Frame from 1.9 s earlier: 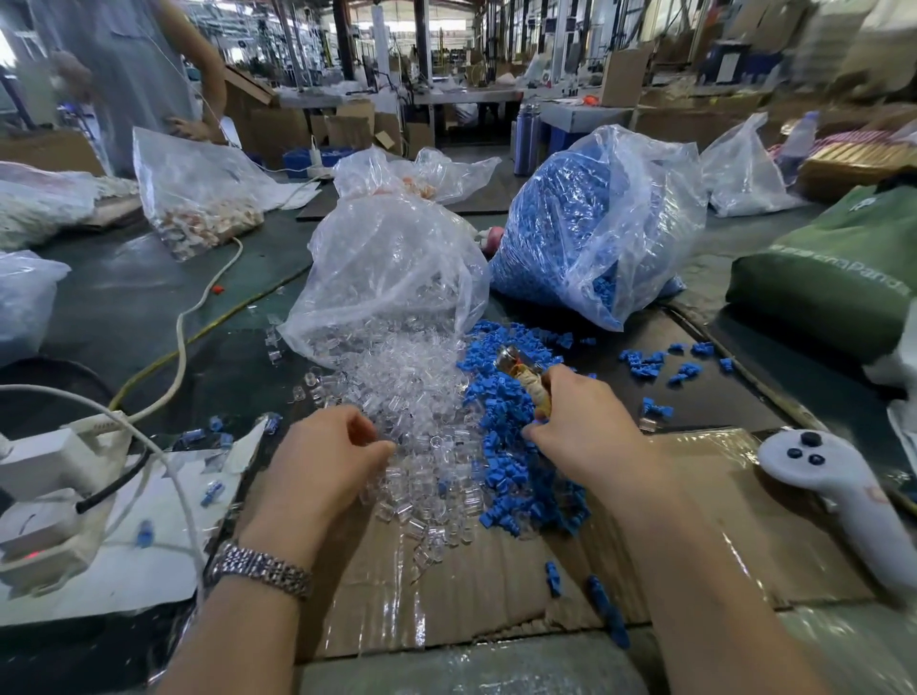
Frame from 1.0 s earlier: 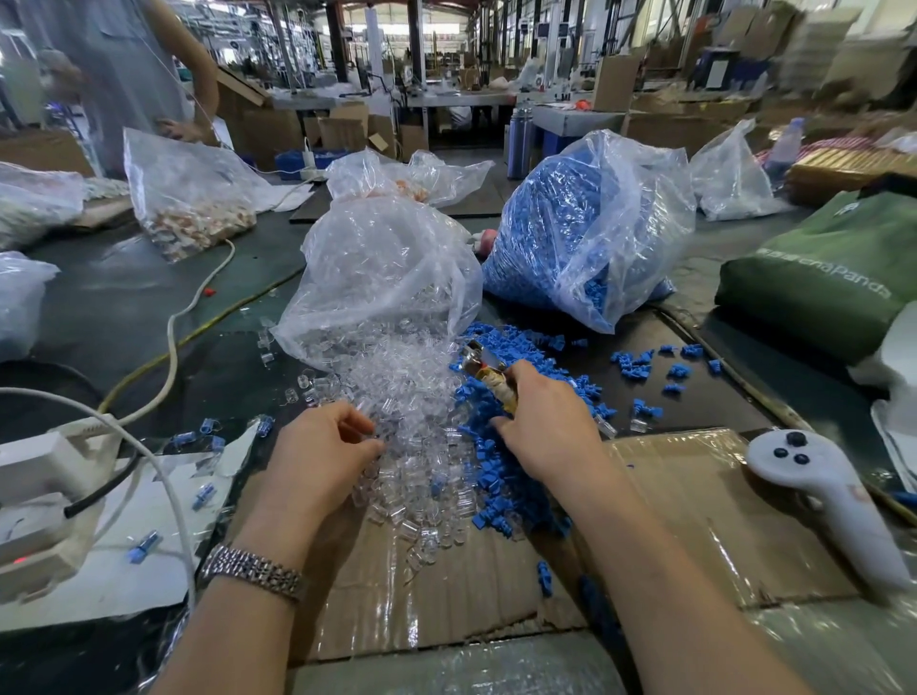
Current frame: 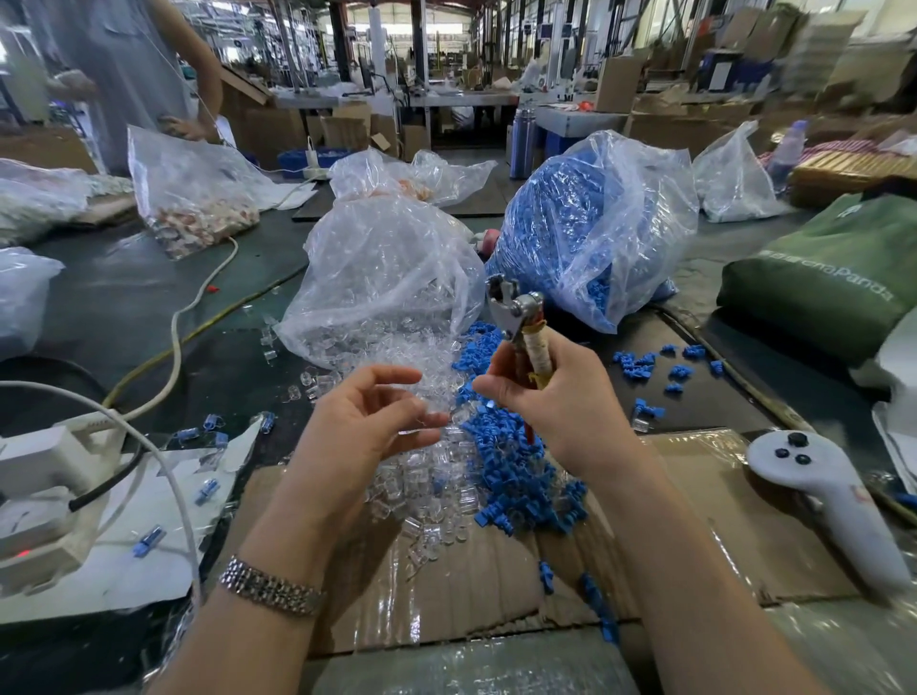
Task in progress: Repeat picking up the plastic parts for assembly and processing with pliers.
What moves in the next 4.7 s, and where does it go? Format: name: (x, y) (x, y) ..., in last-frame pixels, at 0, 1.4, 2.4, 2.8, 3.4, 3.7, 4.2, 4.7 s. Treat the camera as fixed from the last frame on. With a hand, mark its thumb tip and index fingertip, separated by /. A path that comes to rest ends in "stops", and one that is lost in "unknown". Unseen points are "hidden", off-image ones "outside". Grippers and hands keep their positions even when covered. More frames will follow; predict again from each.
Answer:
metal pliers with taped and red handles: (530, 341) (487, 361) (456, 417) (455, 412) (545, 382) (512, 398) (536, 359) (508, 372)
small blue and clear plastic connector: (427, 416) (450, 407) (424, 381) (421, 385) (345, 402) (312, 410) hidden hidden
small blue and clear plastic connector: hidden hidden hidden hidden hidden hidden (401, 413) (465, 432)
left hand: (420, 406)/(418, 383) (446, 424)/(453, 400) (422, 396)/(420, 370) (417, 398)/(418, 372) (334, 409)/(336, 401) (398, 443)/(388, 444) (397, 414)/(401, 409) (450, 434)/(454, 433)
right hand: (473, 384)/(498, 378) (457, 402)/(471, 399) (428, 426)/(445, 476) (420, 419)/(451, 482) (545, 416)/(558, 409) (530, 430)/(537, 427) (519, 394)/(531, 396) (463, 414)/(470, 416)

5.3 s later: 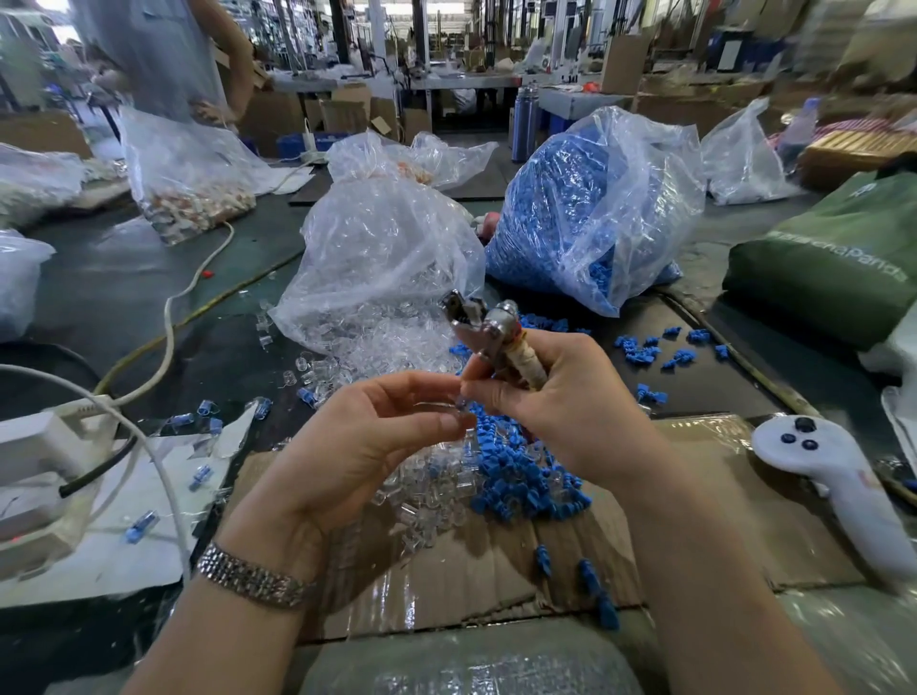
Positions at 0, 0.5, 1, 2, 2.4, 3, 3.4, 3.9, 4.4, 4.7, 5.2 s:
metal pliers with taped and red handles: (507, 348) (528, 309) (461, 394) (438, 401) (453, 391) (500, 360) (500, 359) (490, 357) (537, 313) (529, 321) (515, 323)
small blue and clear plastic connector: (463, 406) (440, 374) (422, 360) (403, 353) (338, 330) (249, 428) stops
small blue and clear plastic connector: hidden hidden hidden hidden hidden hidden hidden hidden (439, 395) (467, 402) (451, 381)
left hand: (463, 437)/(468, 395) (443, 401)/(438, 366) (426, 377)/(417, 348) (405, 371)/(400, 344) (342, 353)/(333, 333) (414, 439)/(392, 433) (407, 439)/(396, 436) (400, 416)/(399, 401) (424, 405)/(434, 385) (449, 411)/(459, 394) (443, 407)/(446, 385)
right hand: (465, 394)/(471, 387) (503, 322)/(488, 376) (428, 402)/(445, 468) (406, 433)/(435, 451) (435, 431)/(451, 454) (519, 412)/(528, 396) (524, 395)/(528, 383) (512, 394)/(514, 380) (491, 368)/(510, 360) (472, 379)/(492, 355) (459, 378)/(485, 369)

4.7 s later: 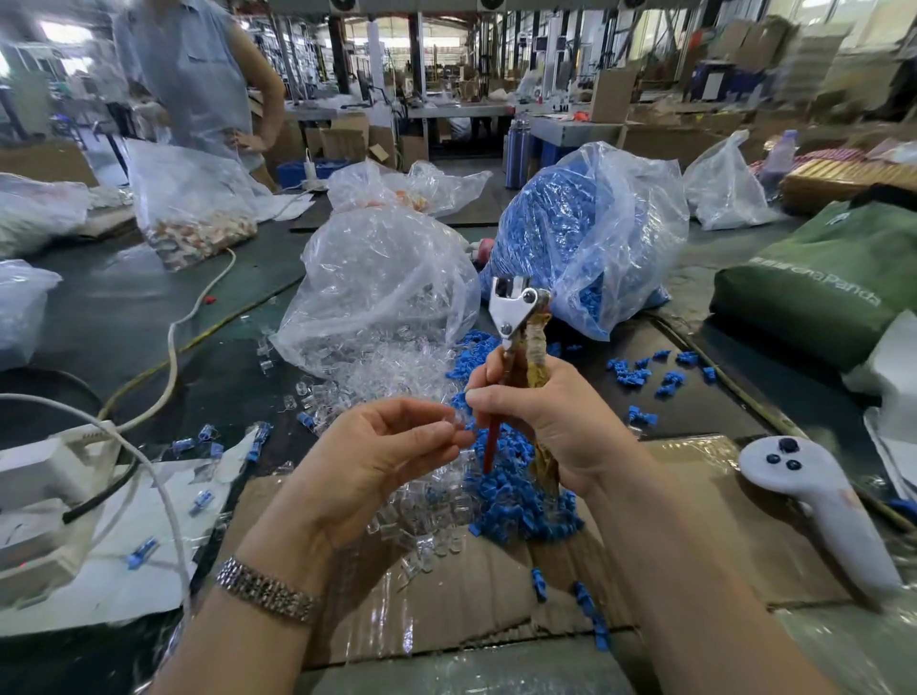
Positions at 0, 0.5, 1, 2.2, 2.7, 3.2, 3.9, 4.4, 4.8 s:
metal pliers with taped and red handles: (521, 348) (508, 350) (509, 351) (497, 353) (465, 403) (445, 416) (450, 417) (493, 371) (479, 378)
small blue and clear plastic connector: (463, 426) (448, 406) (449, 410) (449, 410) (395, 368) (413, 380) (392, 370) (449, 413) (450, 420)
left hand: (446, 435)/(456, 418) (440, 431)/(443, 410) (437, 429)/(447, 411) (445, 424)/(446, 391) (392, 384)/(384, 358) (407, 396)/(403, 369) (390, 388)/(382, 357) (441, 425)/(438, 383) (434, 436)/(435, 402)
right hand: (468, 404)/(487, 381) (455, 403)/(480, 395) (461, 406)/(478, 396) (455, 407)/(469, 403) (445, 416)/(449, 475) (422, 429)/(430, 488) (427, 436)/(444, 481) (456, 407)/(461, 419) (460, 419)/(468, 431)

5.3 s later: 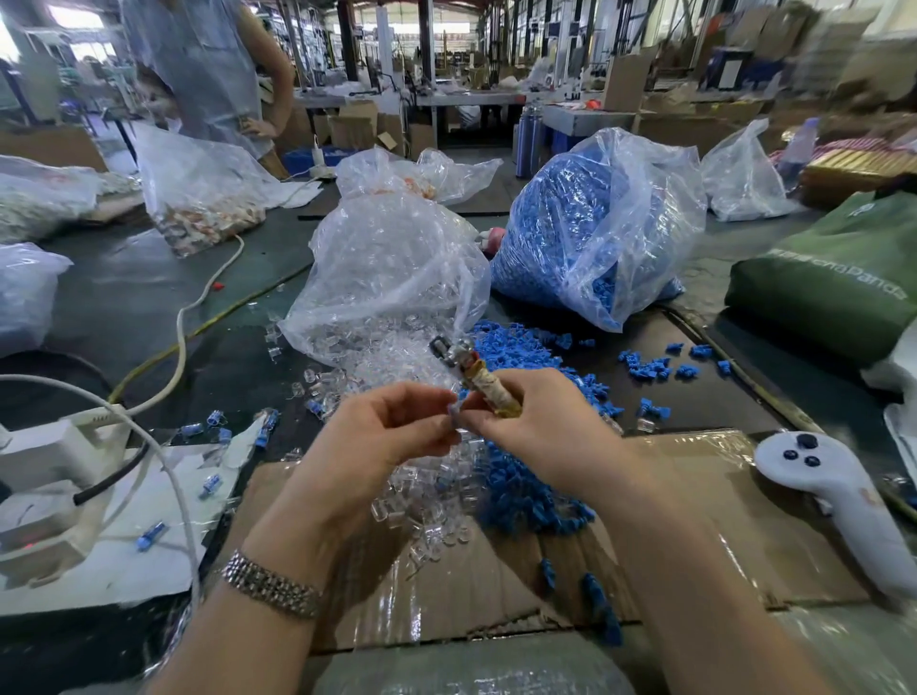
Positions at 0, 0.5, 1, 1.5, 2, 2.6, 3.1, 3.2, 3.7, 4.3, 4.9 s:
metal pliers with taped and red handles: (483, 380) (499, 365) (513, 396) (468, 383) (522, 383) (519, 373) (520, 349) (515, 349) (495, 359) (489, 359) (462, 412)
small blue and clear plastic connector: (456, 411) (428, 414) (418, 409) (453, 417) hidden hidden hidden hidden hidden hidden hidden
small blue and clear plastic connector: hidden hidden hidden hidden hidden (402, 417) (465, 397) (464, 398) (461, 401) (457, 402) (430, 375)
left hand: (449, 432)/(458, 407) (418, 419)/(430, 395) (403, 417)/(423, 389) (446, 425)/(458, 401) (320, 401)/(331, 381) (412, 420)/(409, 411) (457, 426)/(456, 401) (460, 425)/(454, 401) (447, 418)/(450, 397) (446, 418)/(453, 391) (424, 396)/(424, 369)
right hand: (454, 417)/(473, 424) (484, 396)/(494, 411) (523, 420)/(531, 415) (462, 416)/(464, 421) (540, 409)/(545, 410) (527, 398)/(522, 401) (478, 385)/(483, 390) (477, 385)/(477, 390) (467, 397)/(470, 404) (465, 393)/(473, 408) (439, 428)/(442, 478)

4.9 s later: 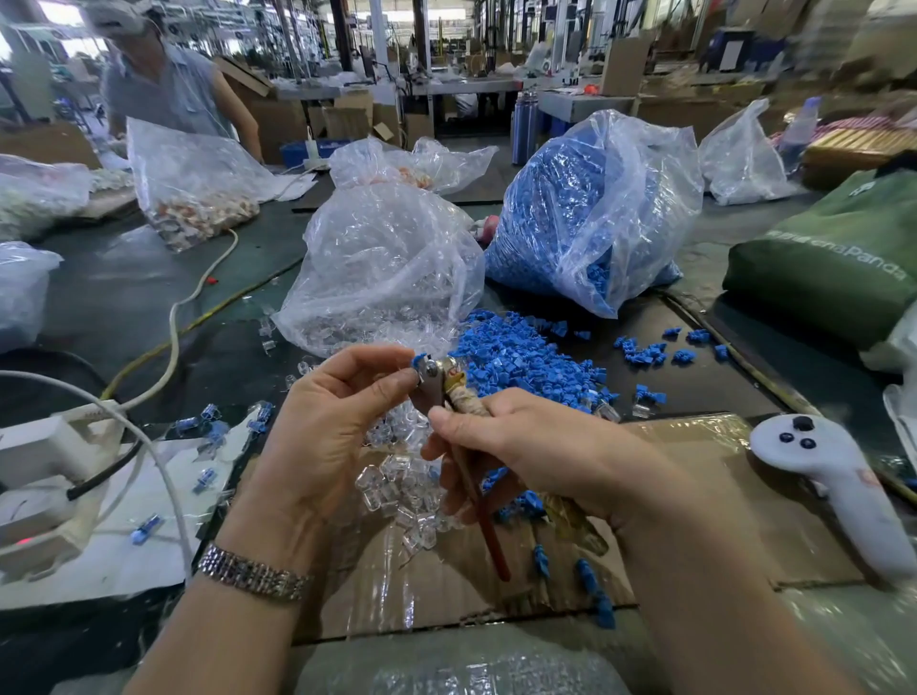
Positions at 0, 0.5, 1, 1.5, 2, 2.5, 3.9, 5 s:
metal pliers with taped and red handles: (453, 400) (451, 396) (436, 403) (526, 356) (488, 377) (531, 329) (493, 339) (457, 399)
small blue and clear plastic connector: (418, 363) (412, 369) (393, 352) hidden hidden hidden hidden hidden
small blue and clear plastic connector: hidden hidden hidden hidden hidden (440, 402) (458, 387) (420, 359)
left hand: (412, 383)/(413, 357) (413, 382)/(411, 355) (386, 372)/(386, 348) (300, 392)/(301, 375) (419, 438)/(415, 439) (448, 420)/(440, 398) (444, 397)/(464, 389) (418, 380)/(422, 357)
right hand: (429, 416)/(435, 466) (419, 408)/(445, 478) (422, 456)/(428, 471) (529, 399)/(539, 405) (505, 406)/(518, 401) (495, 377)/(518, 373) (470, 384)/(471, 388) (434, 418)/(447, 453)

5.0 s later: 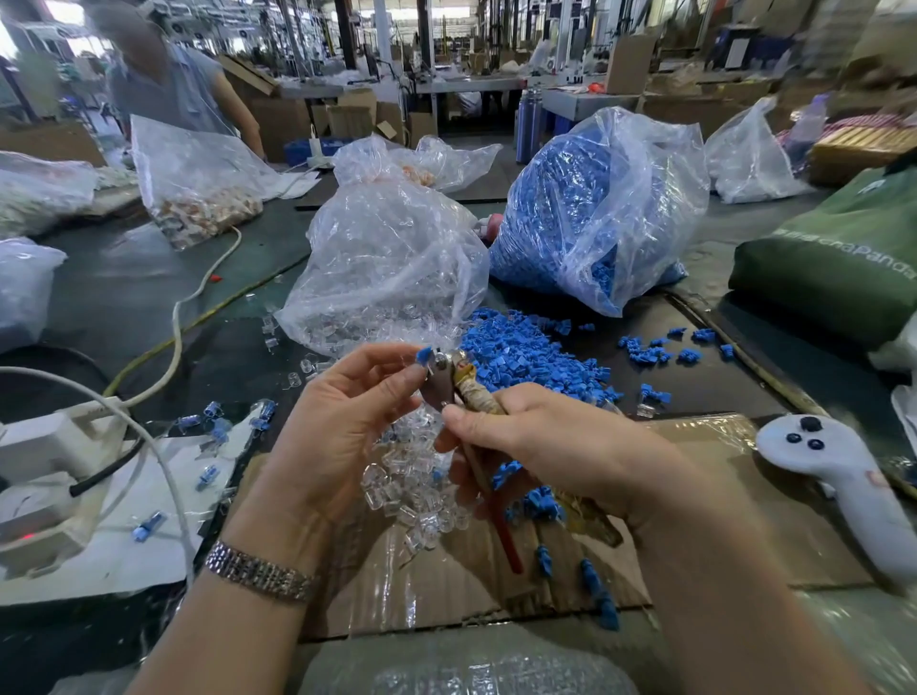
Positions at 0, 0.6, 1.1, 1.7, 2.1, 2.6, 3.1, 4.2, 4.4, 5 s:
metal pliers with taped and red handles: (461, 397) (455, 395) (529, 366) (492, 382) (508, 369) (512, 386) (492, 403) (499, 342) (490, 348) (494, 339)
small clear plastic cap: hidden hidden hidden hidden hidden (415, 396) (437, 400) (451, 396) (455, 399) (462, 406)
left hand: (422, 377)/(426, 354) (417, 378)/(418, 357) (317, 387)/(315, 366) (417, 418)/(414, 403) (414, 426)/(417, 407) (406, 399)/(416, 387) (423, 410)/(423, 395) (442, 411)/(450, 390) (445, 413)/(453, 394) (455, 409)/(472, 395)
right hand: (437, 416)/(451, 452) (426, 409)/(451, 469) (545, 402)/(552, 405) (511, 406)/(517, 402) (516, 403)/(525, 412) (517, 425)/(526, 418) (499, 438)/(514, 429) (478, 383)/(473, 384) (470, 388)/(468, 386) (464, 388)/(473, 383)

